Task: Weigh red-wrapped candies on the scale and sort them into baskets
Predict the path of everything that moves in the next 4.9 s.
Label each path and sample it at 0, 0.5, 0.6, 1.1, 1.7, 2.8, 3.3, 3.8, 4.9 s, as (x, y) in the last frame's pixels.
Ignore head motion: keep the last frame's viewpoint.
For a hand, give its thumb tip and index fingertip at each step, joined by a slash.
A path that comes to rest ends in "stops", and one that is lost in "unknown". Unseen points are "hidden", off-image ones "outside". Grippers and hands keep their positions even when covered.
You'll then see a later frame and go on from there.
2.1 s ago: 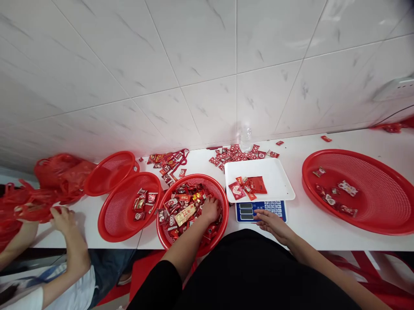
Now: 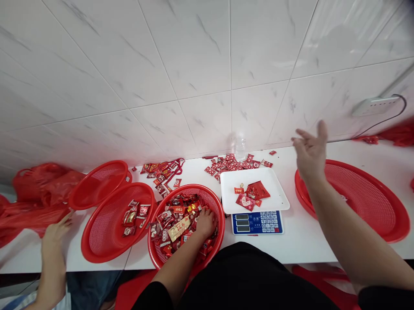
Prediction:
bunch of red candy packets: (253, 195) (253, 195) (253, 195) (249, 193) (254, 191) (245, 204) (239, 211) (233, 213) (221, 219)
left hand: (217, 219)/(218, 212) (216, 219)/(216, 215) (216, 219)/(215, 213) (211, 213)/(211, 207) (217, 210)/(219, 206) (244, 216)/(243, 209) (230, 200)/(242, 203) (232, 206)/(235, 207) (222, 216)/(225, 215)
right hand: (289, 148)/(308, 131) (263, 176)/(265, 165) (250, 195)/(252, 180) (245, 200)/(247, 188) (252, 192)/(250, 187) (245, 199)/(243, 195) (240, 206)/(236, 201) (241, 206)/(238, 198) (235, 191)/(232, 180)

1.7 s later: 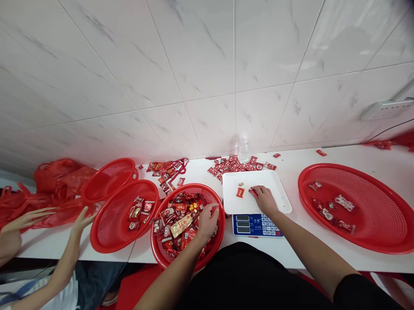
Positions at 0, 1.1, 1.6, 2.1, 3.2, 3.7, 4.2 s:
bunch of red candy packets: (255, 192) (244, 203) (238, 210) (233, 212) (222, 218) (228, 217) (234, 207)
small orange-red candy: (240, 193) (240, 193) (240, 193) (240, 193) (238, 189) (251, 199) hidden
left hand: (217, 209)/(219, 205) (244, 216)/(243, 209) (230, 199)/(242, 204) (232, 206)/(235, 207) (222, 215)/(225, 214) (228, 214)/(230, 213) (235, 209)/(236, 213)
right hand: (253, 194)/(251, 188) (245, 200)/(243, 195) (239, 205)/(236, 200) (241, 206)/(238, 198) (236, 191)/(234, 181) (246, 198)/(243, 198) (229, 229)/(223, 223)

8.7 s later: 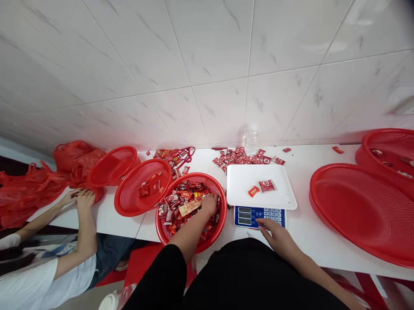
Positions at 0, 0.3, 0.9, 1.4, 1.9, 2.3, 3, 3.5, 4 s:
handful of dark red candies: hidden hidden (212, 194) (197, 180) (239, 172) (259, 184) (257, 188) stops
left hand: (218, 206)/(217, 198) (217, 206)/(217, 199) (212, 199)/(214, 194) (205, 184)/(204, 184) (242, 178)/(243, 175) (256, 192)/(256, 175) (224, 190)/(225, 186) (219, 205)/(220, 202) (233, 188)/(234, 184)
right hand: (261, 227)/(256, 221) (256, 229)/(252, 224) (252, 234)/(248, 228) (257, 235)/(251, 229) (270, 231)/(264, 225) (271, 227)/(265, 220) (262, 208)/(258, 198) (264, 215)/(259, 202) (265, 214)/(258, 200)

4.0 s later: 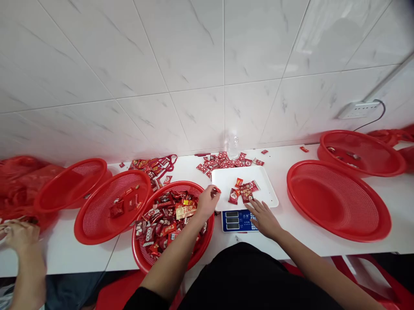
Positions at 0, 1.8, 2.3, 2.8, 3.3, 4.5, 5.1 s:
handful of dark red candies: (242, 191) (281, 177) (294, 187) (316, 205) stops
left hand: (219, 194)/(220, 190) (215, 216)/(209, 201) (204, 219)/(203, 208) (202, 217)/(198, 203) (198, 209)/(198, 205) (201, 212)/(198, 206) (196, 210)/(198, 209)
right hand: (253, 218)/(245, 204) (275, 172)/(277, 173) unknown

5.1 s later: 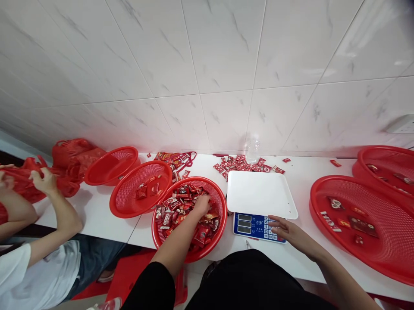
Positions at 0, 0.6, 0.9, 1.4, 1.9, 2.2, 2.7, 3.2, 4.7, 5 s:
handful of red and orange candies: (208, 201) (211, 185) (246, 190) (257, 191) stops
dark red wrapped candy: hidden hidden hidden hidden hidden hidden (205, 191) (250, 200) (255, 206) (255, 206)
left hand: (210, 204)/(211, 203) (212, 187)/(212, 184) (244, 189)/(243, 188) (240, 187)/(238, 182) (211, 209)/(208, 201) (211, 205)/(208, 194) (205, 194)/(209, 191) (248, 203)/(256, 202) (215, 207)/(215, 206) (216, 205)/(216, 204)
right hand: (274, 227)/(267, 216) (275, 226)/(269, 216) (276, 225)/(269, 216) (272, 223)/(267, 215) (265, 227)/(261, 219) (267, 228)/(262, 220) (269, 229)/(264, 221) (269, 229)/(265, 221) (266, 197)/(264, 191) (259, 203)/(259, 191)

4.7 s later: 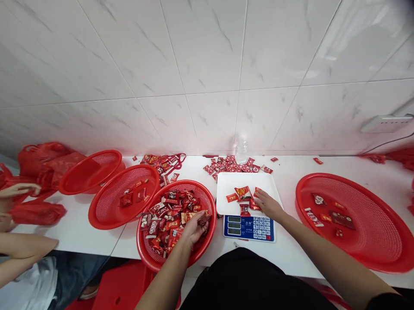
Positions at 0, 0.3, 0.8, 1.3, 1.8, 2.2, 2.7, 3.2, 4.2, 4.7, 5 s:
handful of red and orange candies: (244, 195) (244, 195) (244, 195) (244, 195) (244, 195) (244, 195) (244, 195) (244, 195) (247, 189) (246, 187) (248, 186)
dark red wrapped candy: (245, 209) (245, 209) (242, 213) (238, 217) (235, 221) (247, 200) (246, 196) (246, 196) hidden hidden hidden
left hand: (204, 213)/(204, 211) (205, 211)/(205, 209) (204, 212)/(203, 210) (203, 210)/(204, 209) (232, 217)/(232, 217) (216, 210)/(217, 209) (204, 219)/(204, 211) (205, 215)/(206, 208) (219, 224)/(210, 211) stops
right hand: (255, 199)/(253, 193) (248, 206)/(248, 193) (235, 203)/(235, 189) (236, 211)/(235, 201) (235, 223)/(236, 226) (250, 205)/(248, 208) (244, 233)/(241, 232) (247, 238)/(244, 238) (237, 204)/(236, 188) (241, 198)/(238, 189) (244, 192)/(241, 186)

